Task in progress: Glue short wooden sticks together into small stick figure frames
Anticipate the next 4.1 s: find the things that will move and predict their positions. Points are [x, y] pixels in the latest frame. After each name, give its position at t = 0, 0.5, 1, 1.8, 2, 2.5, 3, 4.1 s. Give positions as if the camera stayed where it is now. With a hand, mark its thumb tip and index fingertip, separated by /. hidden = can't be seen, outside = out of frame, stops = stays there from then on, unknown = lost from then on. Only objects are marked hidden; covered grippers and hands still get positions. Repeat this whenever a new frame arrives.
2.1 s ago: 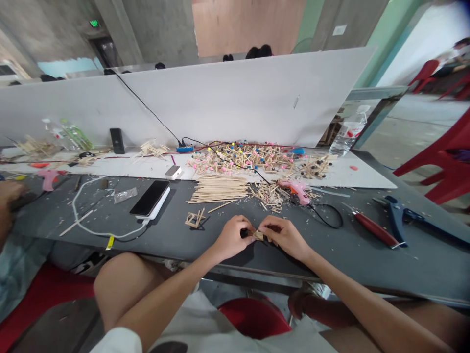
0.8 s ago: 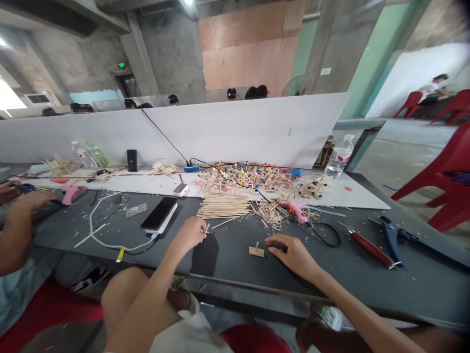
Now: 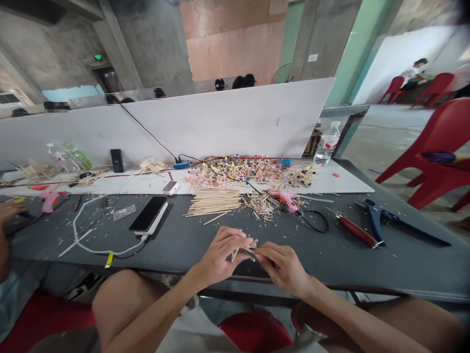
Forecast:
wooden stick frame: [242, 252] [242, 245] [244, 249] [252, 263] [252, 259] [240, 240] [223, 232] [226, 232]
left hand: [247, 255]/[252, 240] [249, 253]/[247, 232] [249, 256]/[249, 235] [252, 268]/[259, 243] [253, 267]/[256, 242] [245, 250]/[235, 247] [225, 237]/[213, 240] [221, 236]/[218, 242]
right hand: [260, 256]/[253, 257] [258, 259]/[257, 266] [261, 264]/[255, 268] [257, 262]/[253, 269] [258, 254]/[257, 263] [280, 221]/[282, 226] [310, 204]/[306, 204] [318, 197]/[317, 196]

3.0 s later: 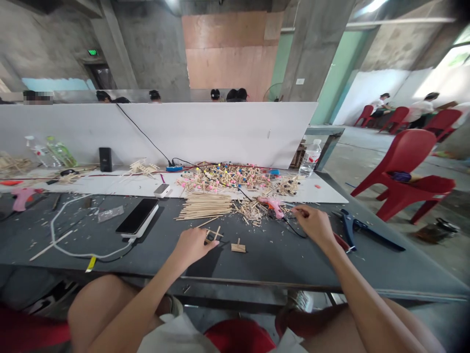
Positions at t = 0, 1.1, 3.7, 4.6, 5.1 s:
wooden stick frame: [214, 235] [219, 236] [226, 228] stops
left hand: [216, 241]/[203, 244] [212, 240]/[209, 246] [225, 241]/[224, 244] stops
right hand: [294, 211]/[291, 211] [302, 205]/[301, 204] unknown

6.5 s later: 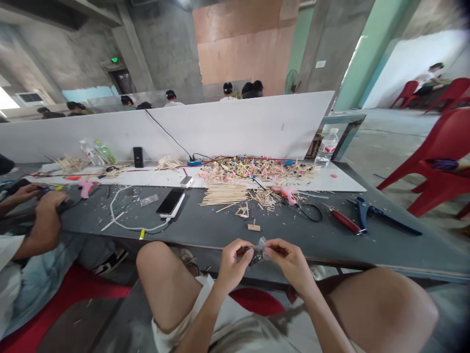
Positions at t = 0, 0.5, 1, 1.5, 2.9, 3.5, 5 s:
small plastic bag of dark clay: [259, 251] [258, 257] [255, 259] [252, 251] [254, 240] [242, 242] [223, 222]
left hand: [254, 250]/[255, 252] [248, 249]/[252, 248] [245, 251]/[250, 248] [255, 256]/[250, 264] [251, 241]/[249, 234] [241, 239]/[239, 234] [220, 220]/[218, 214]
right hand: [264, 249]/[263, 248] [263, 253]/[261, 255] [259, 259]/[257, 257] [259, 256]/[255, 259] [257, 247]/[253, 240] [246, 240]/[244, 238] [264, 226]/[258, 226]

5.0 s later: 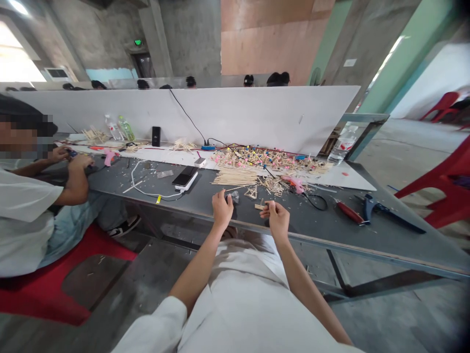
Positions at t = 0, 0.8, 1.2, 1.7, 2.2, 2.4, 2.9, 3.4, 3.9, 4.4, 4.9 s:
left hand: [229, 195]/[228, 190] [248, 171]/[251, 158] [259, 161]/[268, 150] [267, 177]/[272, 165] [263, 182]/[255, 165] [272, 184]/[281, 174] [280, 188]/[270, 169] [269, 184]/[261, 169] [269, 187]/[276, 171] [270, 184]/[276, 173] unknown
right hand: [271, 202]/[265, 203] [253, 189]/[246, 178] [268, 157]/[262, 149] [266, 172]/[272, 157] [246, 185]/[258, 164] [281, 181]/[288, 162] [241, 189]/[259, 165] [240, 191]/[249, 167] unknown

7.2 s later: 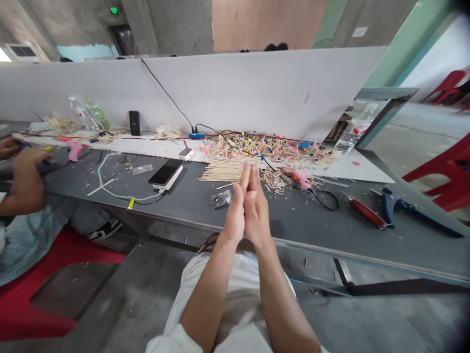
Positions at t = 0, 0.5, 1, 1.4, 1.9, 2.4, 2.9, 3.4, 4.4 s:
wooden stick frame: [248, 190] [248, 190] [248, 190] [248, 190] [249, 192] [255, 189] [262, 189] [261, 191] [258, 194]
small piece of dark clay: hidden [237, 209] [297, 176] [297, 178] [292, 185] [290, 182] [281, 183] [276, 184] [269, 185]
left hand: [241, 183]/[258, 164] [205, 180]/[216, 165] [232, 179]/[236, 178] [244, 192]/[245, 187] [247, 198]/[248, 198] [253, 190]/[253, 190] [258, 190]/[257, 189] [259, 188]/[253, 184] [256, 190]/[253, 188]
right hand: [258, 193]/[262, 164] [225, 202]/[215, 193] [314, 182]/[300, 182] [307, 185]/[304, 180] [301, 183]/[294, 187] [303, 181]/[289, 189] [290, 180]/[279, 187] [283, 180]/[271, 187] [277, 186]/[276, 180]

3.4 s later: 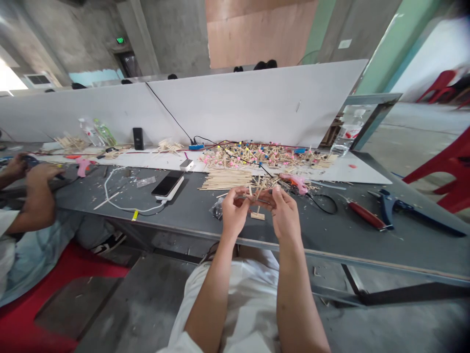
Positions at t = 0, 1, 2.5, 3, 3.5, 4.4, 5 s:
wooden stick frame: [256, 197] [254, 200] [253, 206] [253, 207] [253, 208] [256, 220] [257, 222]
small piece of dark clay: [269, 190] [262, 191] [254, 196] [254, 196] [254, 197] [256, 203] [259, 204]
left hand: [254, 195]/[248, 192] [250, 197]/[249, 195] [251, 203]/[254, 200] [252, 202]/[254, 200] [253, 203]/[255, 200] [256, 213]/[256, 210] [257, 215]/[257, 212]
right hand: [275, 186]/[265, 193] [270, 192]/[269, 186] [258, 196]/[257, 193] [258, 196]/[256, 193] [258, 197]/[255, 194] [259, 202]/[256, 199] [263, 198]/[258, 199]

